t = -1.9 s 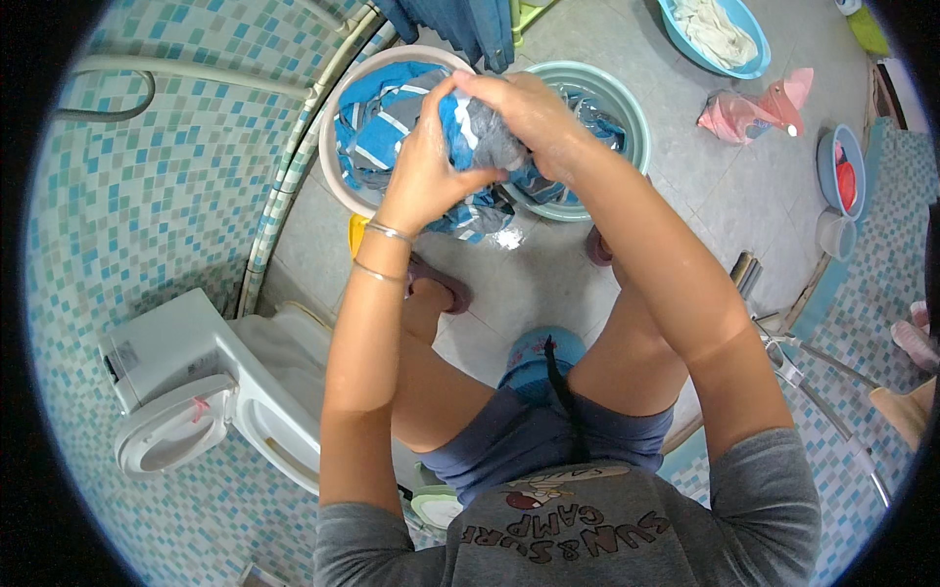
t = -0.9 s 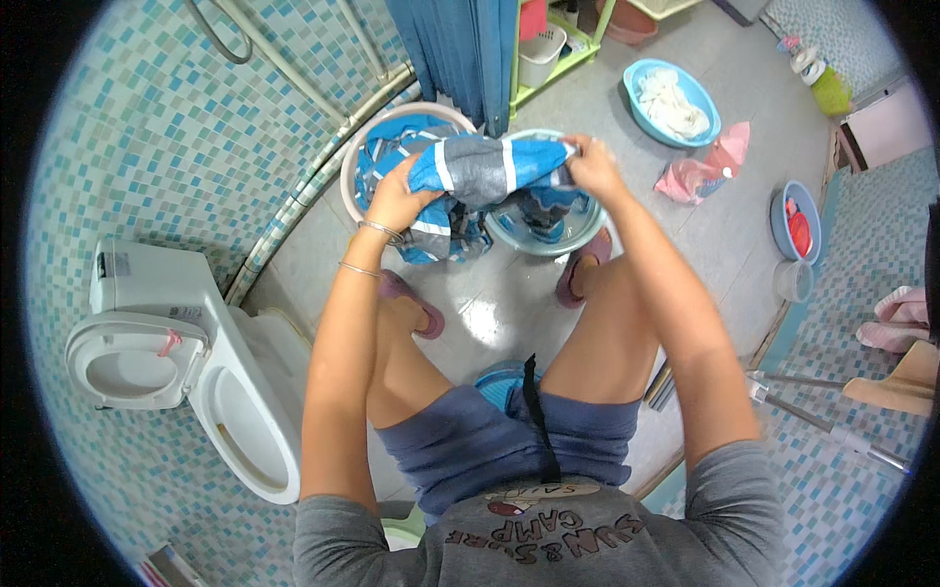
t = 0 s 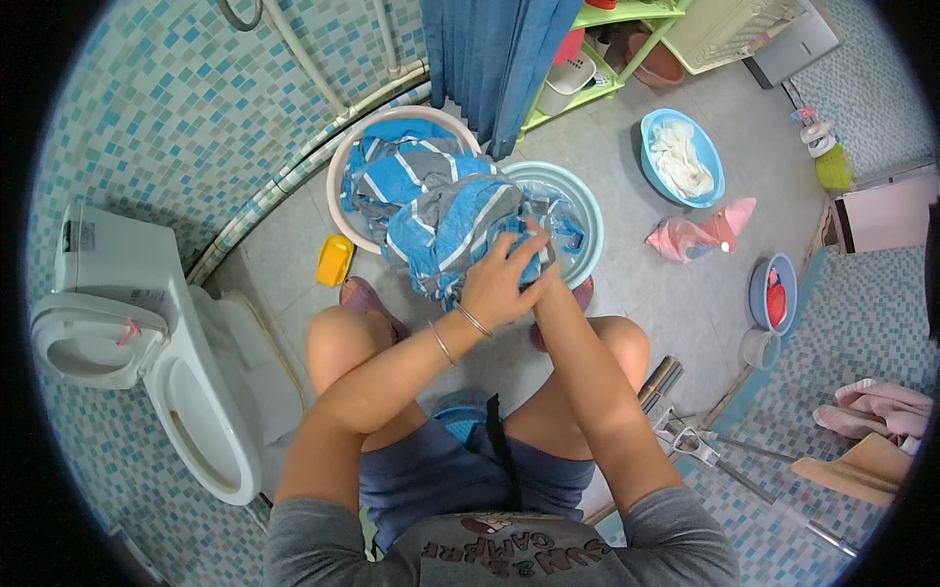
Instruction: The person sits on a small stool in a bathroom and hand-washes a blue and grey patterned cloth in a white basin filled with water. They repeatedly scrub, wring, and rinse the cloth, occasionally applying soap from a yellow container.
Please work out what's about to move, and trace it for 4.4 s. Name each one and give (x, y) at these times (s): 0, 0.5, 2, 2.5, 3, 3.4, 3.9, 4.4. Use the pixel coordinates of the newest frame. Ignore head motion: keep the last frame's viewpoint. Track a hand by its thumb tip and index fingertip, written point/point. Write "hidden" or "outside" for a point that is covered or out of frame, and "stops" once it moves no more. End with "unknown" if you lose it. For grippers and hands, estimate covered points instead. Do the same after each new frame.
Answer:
left hand: (531, 268)/(533, 235) (505, 224)/(502, 219) (507, 220)/(500, 220) (541, 249)/(526, 253) (518, 230)/(506, 234) (508, 216)/(499, 220) (519, 226)/(510, 223) (539, 241)/(528, 244)
right hand: (525, 226)/(503, 222) (515, 227)/(499, 225) (515, 222)/(496, 222) (521, 224)/(509, 219) (495, 245)/(492, 234) (513, 225)/(496, 224) (520, 223)/(502, 221) (526, 222)/(509, 221)

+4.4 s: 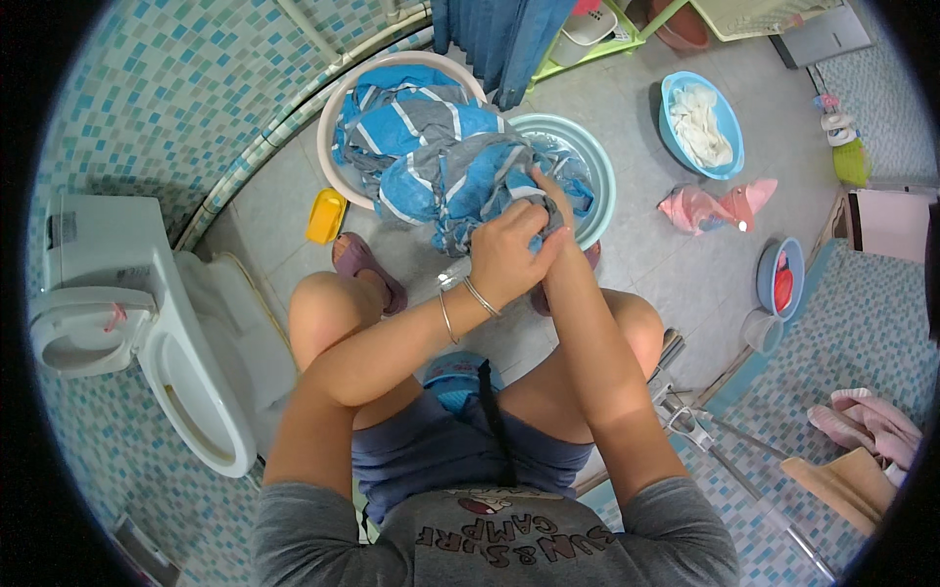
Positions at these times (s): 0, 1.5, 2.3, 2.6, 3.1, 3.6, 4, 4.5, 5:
blue and grey striped cloth: (444, 157) (442, 157) (442, 159) (438, 156) (434, 161) (416, 157) (418, 157) (437, 154) (444, 158)
left hand: (542, 208)/(530, 212) (556, 219)/(542, 210) (554, 228)/(537, 230) (534, 201)/(520, 202) (545, 211)/(525, 217) (501, 167)/(489, 181) (512, 172)/(497, 184) (526, 191)/(508, 204) (557, 218)/(539, 225)
right hand: (528, 183)/(509, 181) (524, 184)/(505, 179) (519, 182)/(506, 181) (527, 181)/(506, 181) (520, 186)/(507, 183) (510, 194)/(494, 190) (516, 186)/(497, 185) (518, 185)/(507, 181) (535, 188)/(517, 181)

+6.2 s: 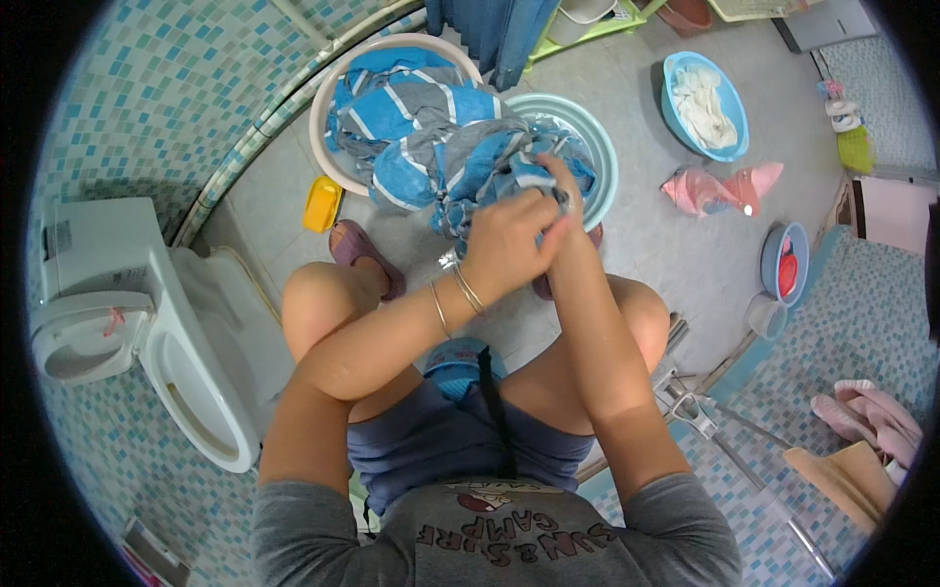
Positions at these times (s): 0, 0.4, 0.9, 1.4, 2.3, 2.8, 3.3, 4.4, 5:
blue and grey striped cloth: (441, 139) (437, 139) (426, 136) (430, 135) (444, 135) (420, 136) (427, 135) stops
left hand: (562, 208)/(543, 211) (564, 204)/(543, 209) (528, 168)/(510, 177) (537, 177)/(521, 188) (572, 201)/(553, 208) (520, 160)/(503, 169) (530, 161)/(516, 178) (557, 195)/(537, 199) (549, 184)/(530, 191)
right hand: (544, 156)/(524, 159) (545, 160)/(524, 161) (529, 167)/(511, 168) (535, 163)/(513, 160) (545, 169)/(533, 165) (523, 169)/(505, 166) (536, 160)/(519, 157) (544, 153)/(522, 152) (536, 160)/(521, 160)

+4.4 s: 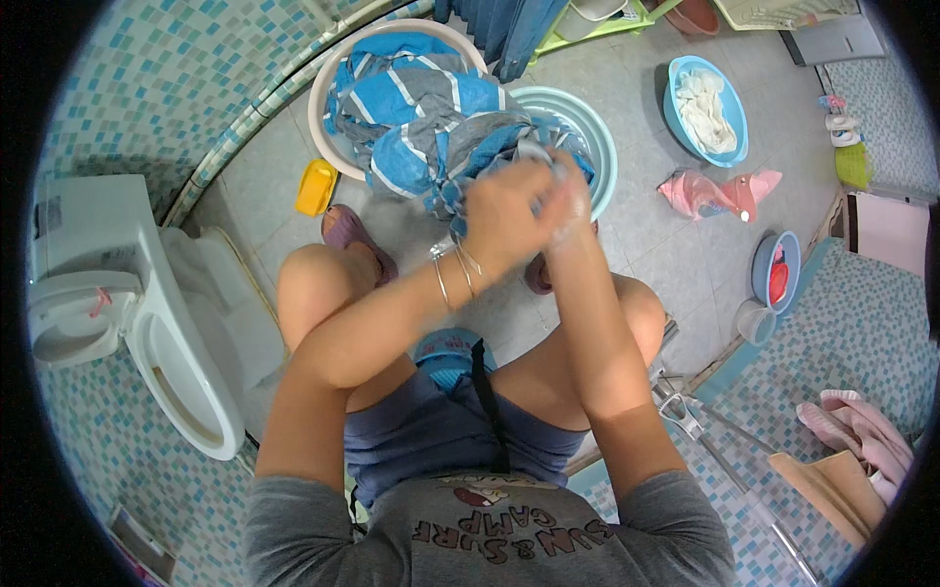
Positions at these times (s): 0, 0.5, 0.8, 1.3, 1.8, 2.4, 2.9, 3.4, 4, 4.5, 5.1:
blue and grey striped cloth: (436, 125) (432, 126) (448, 124) (428, 126) (412, 120) (419, 121) (461, 126) (453, 133) (424, 120) (444, 124) (426, 122)
left hand: (560, 189)/(540, 193) (553, 178)/(533, 184) (583, 219)/(560, 224) (538, 156)/(519, 169) (507, 119)/(487, 137) (475, 152)/(503, 115) (436, 135)/(470, 102) (419, 142)/(425, 123) (512, 158)/(522, 110) (574, 204)/(568, 196) (532, 138)/(522, 141)
right hand: (548, 148)/(525, 145) (539, 154)/(524, 153) (555, 152)/(536, 152) (539, 162)/(517, 156) (549, 145)/(529, 142) (540, 147)/(537, 130) (571, 162)/(574, 154) (543, 193)/(560, 175) (578, 121)/(538, 124) (559, 146)/(538, 150) (543, 154)/(522, 155)

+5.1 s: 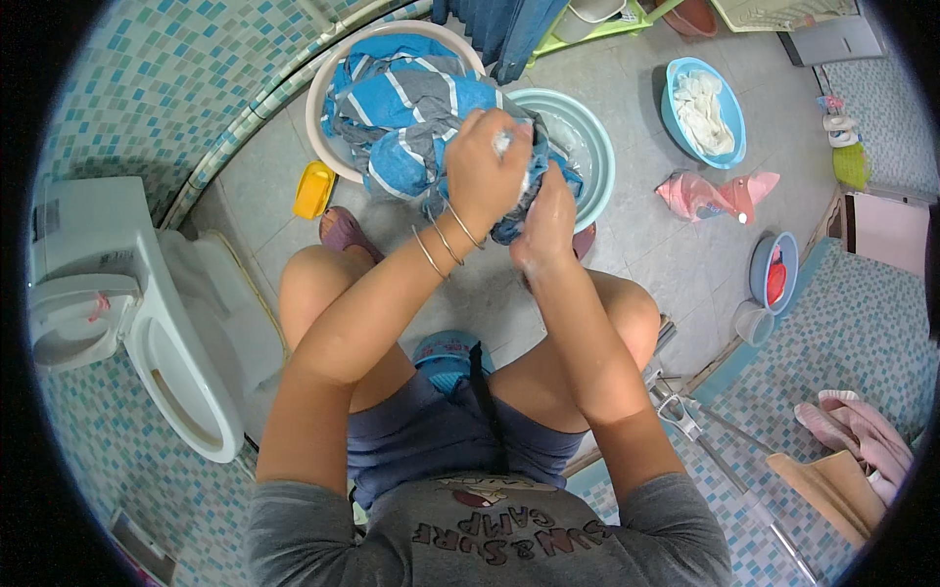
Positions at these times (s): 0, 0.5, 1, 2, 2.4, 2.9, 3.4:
left hand: (534, 142)/(525, 145) (565, 190)/(550, 193) (552, 176)/(535, 177) (560, 182)/(547, 184) (559, 185)/(546, 183) (559, 163)/(536, 171) (525, 141)/(514, 148)

